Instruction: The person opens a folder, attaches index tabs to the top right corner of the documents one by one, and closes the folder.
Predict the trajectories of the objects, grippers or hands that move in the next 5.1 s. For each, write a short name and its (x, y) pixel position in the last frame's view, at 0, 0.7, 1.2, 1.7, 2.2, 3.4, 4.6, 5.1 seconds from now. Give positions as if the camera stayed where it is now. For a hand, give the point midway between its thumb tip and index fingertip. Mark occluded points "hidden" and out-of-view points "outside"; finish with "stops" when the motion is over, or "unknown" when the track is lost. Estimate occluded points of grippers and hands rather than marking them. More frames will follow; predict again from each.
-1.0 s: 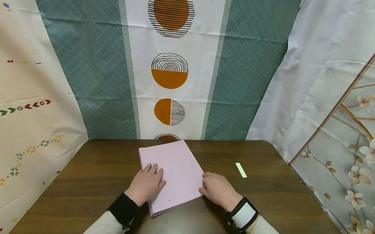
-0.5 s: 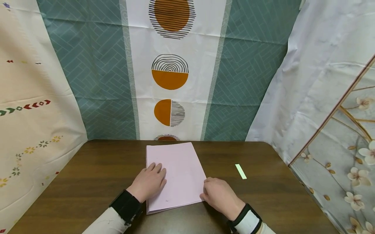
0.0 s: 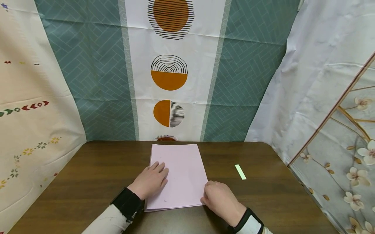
pink folder: (176, 174) (177, 174) (178, 172) (179, 172) (179, 172) (178, 173) (177, 165) (174, 164)
left hand: (165, 176) (167, 175) (179, 189) (183, 199) (180, 199) (183, 199) (179, 185) (169, 180)
right hand: (203, 200) (203, 198) (204, 198) (204, 196) (204, 195) (204, 194) (198, 190) (198, 195)

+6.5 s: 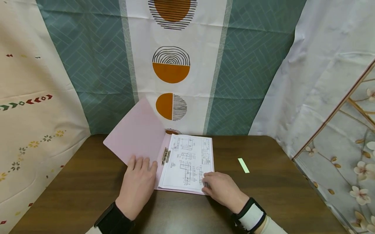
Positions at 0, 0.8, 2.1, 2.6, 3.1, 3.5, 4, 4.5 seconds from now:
pink folder: (160, 157) (157, 161) (155, 163) (155, 165) stops
left hand: (151, 169) (163, 186) (169, 177) (169, 179) (169, 178) (169, 169) (172, 165) (171, 165)
right hand: (202, 189) (203, 189) (202, 188) (201, 186) (201, 186) (208, 177) (223, 164) (237, 162)

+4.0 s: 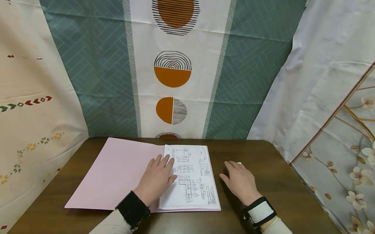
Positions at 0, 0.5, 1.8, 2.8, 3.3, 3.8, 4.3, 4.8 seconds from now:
pad of green index tabs: (240, 163) (240, 163) (241, 168) (226, 165) (208, 165) (188, 169) stops
left hand: (172, 170) (170, 170) (170, 170) (171, 170) (173, 173) (180, 171) (181, 175) (181, 176)
right hand: (222, 170) (237, 168) (244, 174) (231, 170) (211, 170) (191, 173) (189, 175) (188, 174)

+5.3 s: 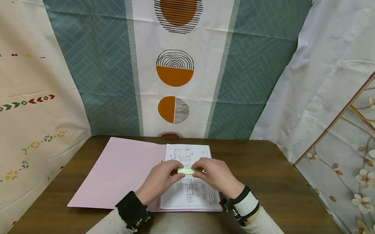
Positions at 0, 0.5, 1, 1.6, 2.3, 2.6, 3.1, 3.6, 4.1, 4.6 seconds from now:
pad of green index tabs: (187, 171) (187, 170) (187, 172) (187, 174) (189, 176) (188, 177) (187, 177) (188, 190) (188, 192) (188, 189)
left hand: (182, 175) (182, 175) (182, 176) (182, 177) (184, 179) (184, 179) (182, 180) (183, 192) (183, 195) (183, 191)
right hand: (191, 175) (191, 173) (191, 170) (190, 172) (191, 171) (191, 171) (191, 171) (196, 164) stops

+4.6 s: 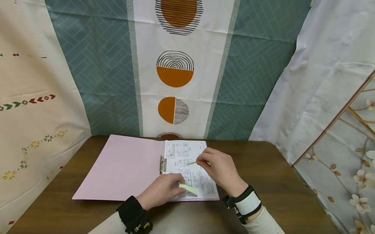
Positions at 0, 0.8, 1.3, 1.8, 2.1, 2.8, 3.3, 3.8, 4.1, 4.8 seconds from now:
pad of green index tabs: (188, 189) (187, 205) stops
single green index tab: (192, 163) (193, 160) (197, 162) (204, 159) (209, 154) (206, 148) stops
left hand: (183, 190) (179, 208) (181, 188) (173, 185) stops
right hand: (196, 163) (197, 162) (203, 163) (208, 161) (213, 155) (211, 147) (209, 145) (209, 147) stops

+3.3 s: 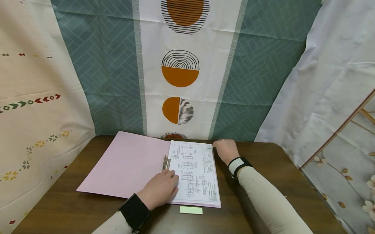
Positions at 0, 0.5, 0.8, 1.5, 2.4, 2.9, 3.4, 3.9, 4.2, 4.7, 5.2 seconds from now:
left hand: (175, 186) (175, 186) (175, 186) (176, 185) (209, 157) (210, 158) (210, 155) (211, 157) (209, 156) (206, 170) (195, 190)
right hand: (214, 146) (214, 149) (214, 149) (214, 150) (214, 151) (214, 151) (214, 151) (214, 151) (214, 151) (214, 152) (214, 163)

